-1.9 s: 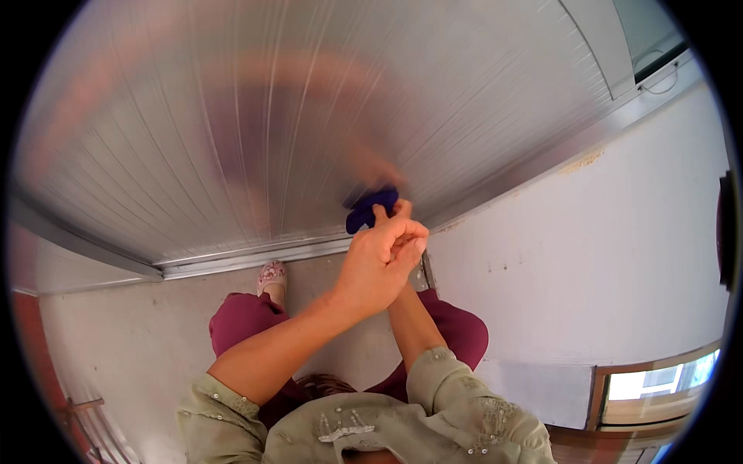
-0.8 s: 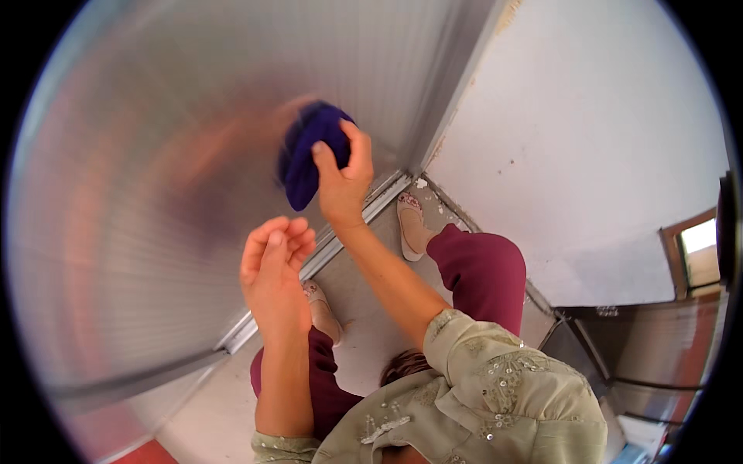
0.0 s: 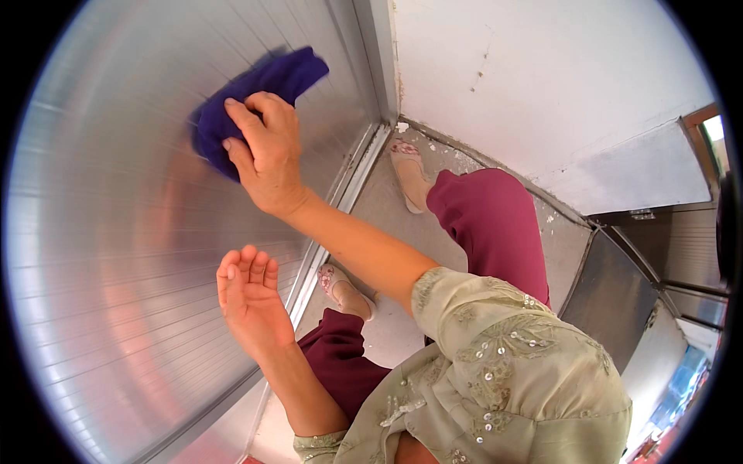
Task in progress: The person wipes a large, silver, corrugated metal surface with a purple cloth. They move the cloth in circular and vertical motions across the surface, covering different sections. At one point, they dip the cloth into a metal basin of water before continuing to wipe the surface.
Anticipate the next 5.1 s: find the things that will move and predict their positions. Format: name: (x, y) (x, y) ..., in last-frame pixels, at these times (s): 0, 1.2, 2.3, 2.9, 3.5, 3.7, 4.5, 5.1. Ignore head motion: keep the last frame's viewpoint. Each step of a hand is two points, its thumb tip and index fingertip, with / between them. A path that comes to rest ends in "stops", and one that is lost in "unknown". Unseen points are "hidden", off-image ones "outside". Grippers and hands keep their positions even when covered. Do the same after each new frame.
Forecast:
purple cloth: (253, 102) (326, 118) (358, 133) (333, 24) (343, 32) (339, 25) (330, 21) (342, 27)
left hand: (229, 268)/(233, 252) (307, 228)/(311, 221) (324, 240)/(330, 233) (331, 245)/(337, 239) (337, 241)/(345, 235) (338, 241)/(346, 235) (337, 242)/(346, 236) (332, 247)/(341, 237)
right hand: (241, 142)/(240, 107) (334, 119)/(350, 105) (362, 126)/(371, 123) (338, 38)/(345, 16) (345, 36)/(364, 17) (350, 12)/(354, 3) (337, 26)/(354, 10) (343, 30)/(361, 20)

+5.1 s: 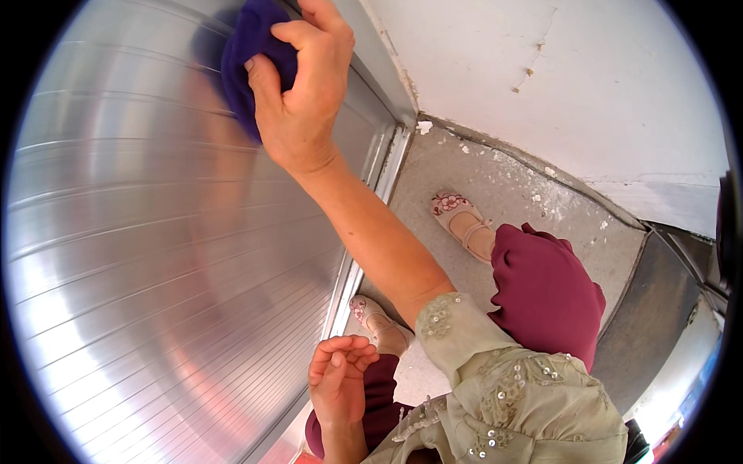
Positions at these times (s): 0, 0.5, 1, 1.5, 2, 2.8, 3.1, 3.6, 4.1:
purple cloth: (255, 60) (282, 98) (364, 143) (384, 150) (376, 168) (366, 185) (373, 164) (366, 192) (359, 215)
left hand: (336, 356)/(345, 341) (339, 356)/(350, 341) (347, 358)/(357, 343) (340, 359)/(352, 344) (344, 362)/(356, 347) (355, 358)/(367, 343) (352, 358)/(365, 342) (356, 360)/(369, 345) (359, 358)/(370, 342)
right hand: (266, 59)/(279, 36) (279, 116)/(293, 79) (375, 135)/(384, 120) (392, 140)/(397, 130) (380, 159)/(388, 148) (375, 174)/(378, 157) (381, 162)/(383, 145) (375, 190)/(375, 170) (365, 212)/(367, 196)

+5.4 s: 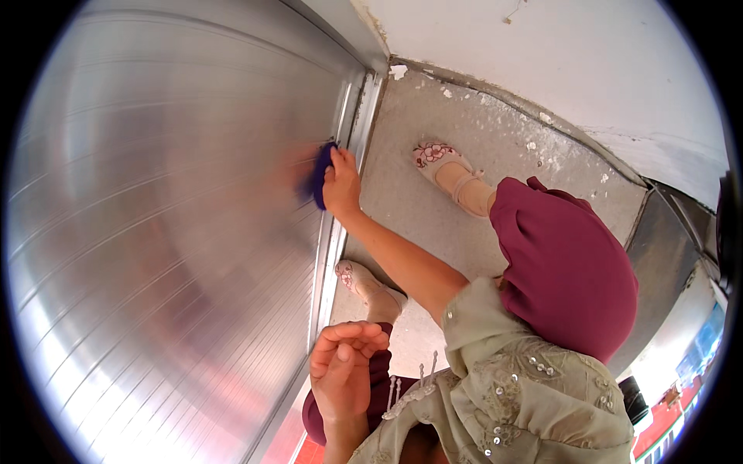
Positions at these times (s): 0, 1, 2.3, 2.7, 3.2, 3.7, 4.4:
purple cloth: (324, 173) (322, 174) (318, 174) (334, 174) (326, 160) (344, 182) (339, 182)
left hand: (341, 348)/(353, 329) (351, 349)/(364, 329) (355, 354)/(366, 333) (351, 351)/(364, 332) stops
right hand: (327, 171)/(328, 151) (329, 173)/(324, 151) (325, 183)/(323, 158) (340, 165)/(335, 145) (336, 168)/(332, 143) (343, 163)/(342, 143) (332, 166)/(330, 145)

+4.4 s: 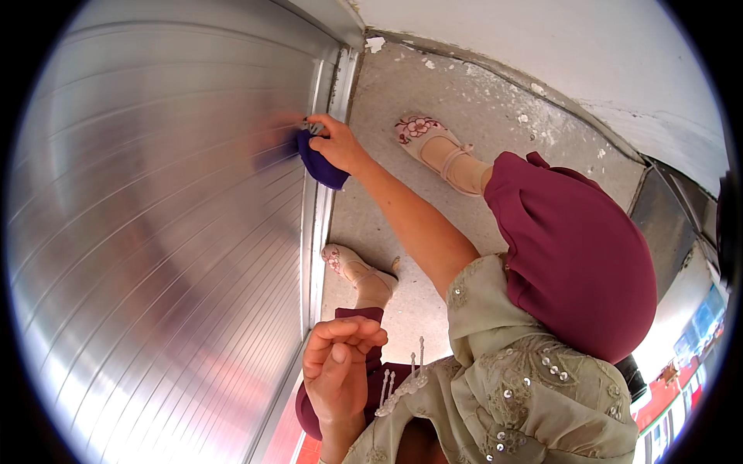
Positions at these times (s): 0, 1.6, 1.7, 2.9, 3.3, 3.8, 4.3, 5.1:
purple cloth: (320, 162) (277, 140) (282, 139) (286, 162) (304, 146) (317, 168) (250, 153) (309, 96)
left hand: (336, 348)/(351, 326) (333, 357)/(345, 331) (334, 355)/(346, 329) (355, 349)/(368, 323) (355, 348)/(368, 325) (345, 352)/(359, 331) (344, 360)/(356, 336) (348, 361)/(361, 336)
right hand: (312, 145)/(310, 124) (289, 144)/(298, 119) (295, 143)/(304, 118) (301, 159)/(298, 139) (307, 149)/(305, 134) (320, 155)/(312, 139) (267, 165)/(267, 130) (315, 83)/(322, 63)

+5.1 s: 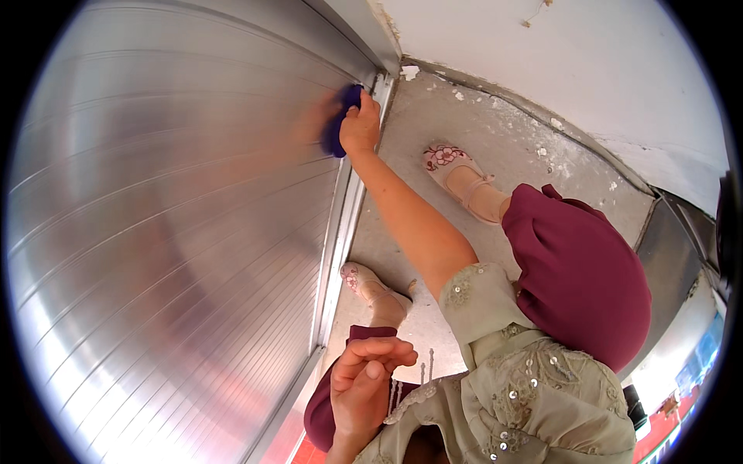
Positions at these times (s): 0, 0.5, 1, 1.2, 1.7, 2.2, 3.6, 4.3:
purple cloth: (344, 118) (161, 77) (191, 211) (262, 184) (360, 151) (330, 244) (344, 205) (337, 185)
left hand: (372, 369)/(386, 345) (366, 362)/(377, 341) (329, 374)/(341, 350) (317, 376)/(328, 355) (332, 388)/(342, 365) (342, 383)/(354, 359) (349, 382)/(362, 358) (355, 390)/(368, 365)
right hand: (350, 107)/(358, 88) (196, 103)/(181, 62) (223, 231)/(209, 199) (280, 195)/(279, 163) (364, 144)/(368, 126) (333, 229)/(339, 211) (344, 204)/(348, 188) (339, 181)/(347, 175)

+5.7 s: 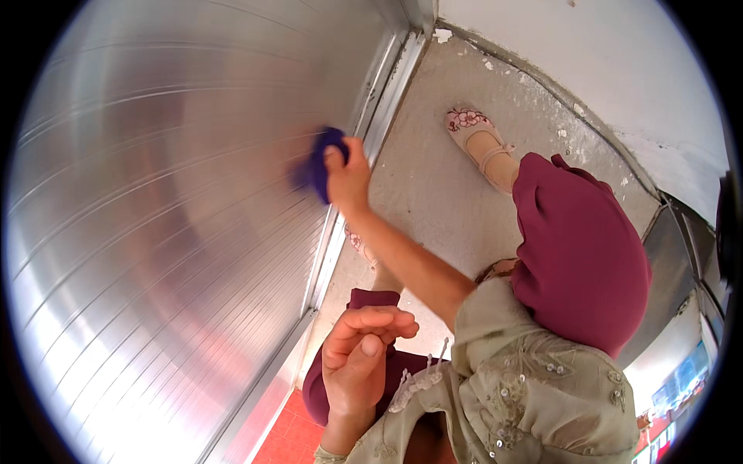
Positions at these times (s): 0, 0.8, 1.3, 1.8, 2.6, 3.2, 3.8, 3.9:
purple cloth: (327, 160) (284, 109) (293, 76) (356, 103) (322, 142) (304, 169) (329, 217) (329, 221)
left hand: (374, 340)/(389, 312) (391, 321)/(405, 296) (398, 322)/(413, 295) (397, 328)/(412, 303) (390, 345)/(405, 315) (402, 363)/(423, 332) (402, 372)/(419, 343) (406, 374)/(424, 343)
right hand: (329, 145)/(337, 137) (303, 103)/(317, 82) (300, 89)/(318, 58) (360, 96)/(374, 85) (319, 151)/(343, 124) (310, 189)/(317, 147) (333, 209)/(337, 196) (332, 210)/(330, 203)

